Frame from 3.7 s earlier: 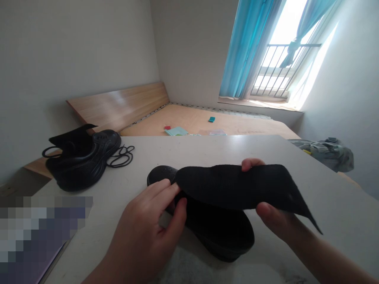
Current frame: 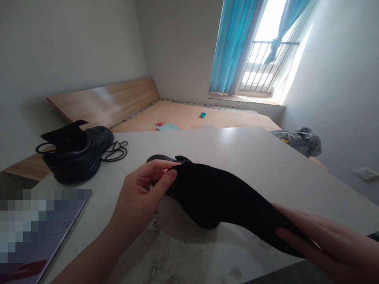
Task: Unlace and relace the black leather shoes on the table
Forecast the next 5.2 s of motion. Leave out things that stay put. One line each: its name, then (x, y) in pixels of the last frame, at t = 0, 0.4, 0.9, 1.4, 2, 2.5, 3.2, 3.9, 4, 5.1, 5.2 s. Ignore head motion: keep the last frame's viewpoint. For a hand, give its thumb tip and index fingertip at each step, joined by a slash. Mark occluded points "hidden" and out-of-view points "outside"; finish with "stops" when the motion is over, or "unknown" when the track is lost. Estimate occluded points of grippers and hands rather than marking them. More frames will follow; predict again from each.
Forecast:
black insole: (240, 202) (239, 201) (239, 203) (251, 197) (258, 222) (253, 224) (245, 227) (211, 208) (213, 208) (189, 180) (187, 180)
left hand: (176, 171)/(177, 169) (179, 173)/(180, 170) (179, 176)/(180, 174) (175, 175)/(182, 174) (174, 174)/(183, 161) stops
right hand: (284, 231)/(259, 203) (237, 213)/(239, 181) (221, 215)/(227, 179) (230, 202)/(248, 200) (212, 200)/(240, 200) unknown

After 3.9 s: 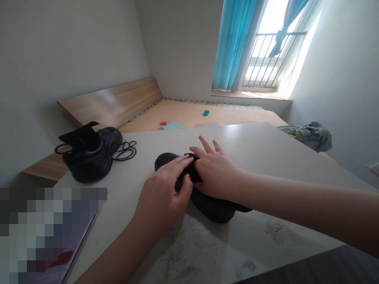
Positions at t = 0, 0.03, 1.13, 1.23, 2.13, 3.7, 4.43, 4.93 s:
black insole: (222, 204) (224, 203) (199, 177) (197, 176) (210, 182) (202, 181) hidden hidden
right hand: (191, 179)/(189, 160) (193, 181)/(191, 161) (201, 186)/(196, 167) (200, 181)/(197, 172) (224, 181)/(213, 177) (226, 193)/(226, 207) unknown

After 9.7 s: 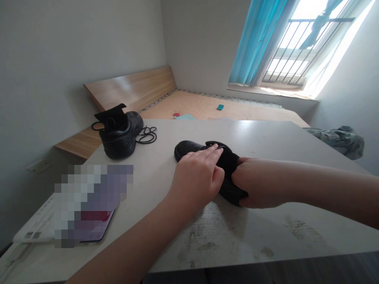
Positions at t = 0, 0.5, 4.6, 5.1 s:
black leather shoe: (225, 175) (226, 182) (224, 187) (224, 187)
right hand: (246, 198)/(254, 199) (240, 198)/(241, 201) unknown

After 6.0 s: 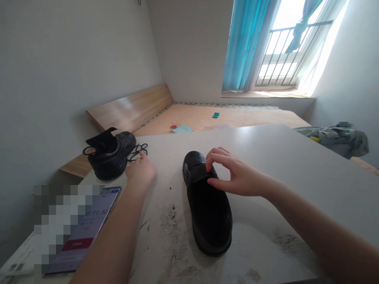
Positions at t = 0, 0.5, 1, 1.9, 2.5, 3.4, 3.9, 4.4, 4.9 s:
black leather shoe: (207, 202) (207, 202) (208, 203) (208, 203) (208, 202) (208, 202) (209, 196) (211, 190) (210, 190)
black shoelace: (139, 151) (139, 151) (164, 162) (168, 163) (184, 131) (202, 144) (211, 158) (213, 158) (219, 161)
left hand: (151, 166)/(142, 155) (153, 161)/(147, 157) (160, 161)/(153, 158) (158, 148)/(157, 149) (150, 147)/(137, 140) (128, 149)/(121, 136) (204, 175)/(209, 166) (204, 176)/(211, 170) (204, 175)/(210, 173)
right hand: (211, 181)/(212, 175) (208, 180)/(211, 178) (207, 180)/(211, 177) (205, 186)/(202, 179) (213, 121)/(229, 141) (274, 125)/(285, 132) (216, 151)/(214, 154) (213, 158)/(211, 159) (218, 168)/(218, 171)

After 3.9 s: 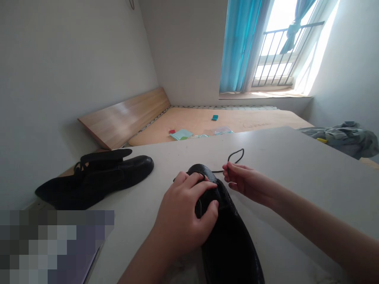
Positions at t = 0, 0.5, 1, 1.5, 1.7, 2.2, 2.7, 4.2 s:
black leather shoe: (222, 227) (224, 219) (224, 219) (227, 226) (226, 227) (226, 233) (219, 235) (219, 235)
black shoelace: (218, 171) (221, 170) (230, 174) (242, 181) (236, 181) (224, 181) (205, 183) (179, 177)
left hand: (215, 203)/(220, 188) (215, 204)/(223, 194) (216, 202)/(222, 196) (218, 190)/(217, 185) (218, 190)/(217, 189) (215, 185)/(217, 193) (187, 165)/(193, 180) (175, 166)/(171, 160)
right hand: (225, 165)/(222, 169) (224, 176)/(220, 175) (230, 188)/(229, 191) (228, 186)/(224, 188) (224, 186)/(221, 189) (223, 187)/(220, 188) (239, 174)/(237, 177) (185, 172)/(204, 184)

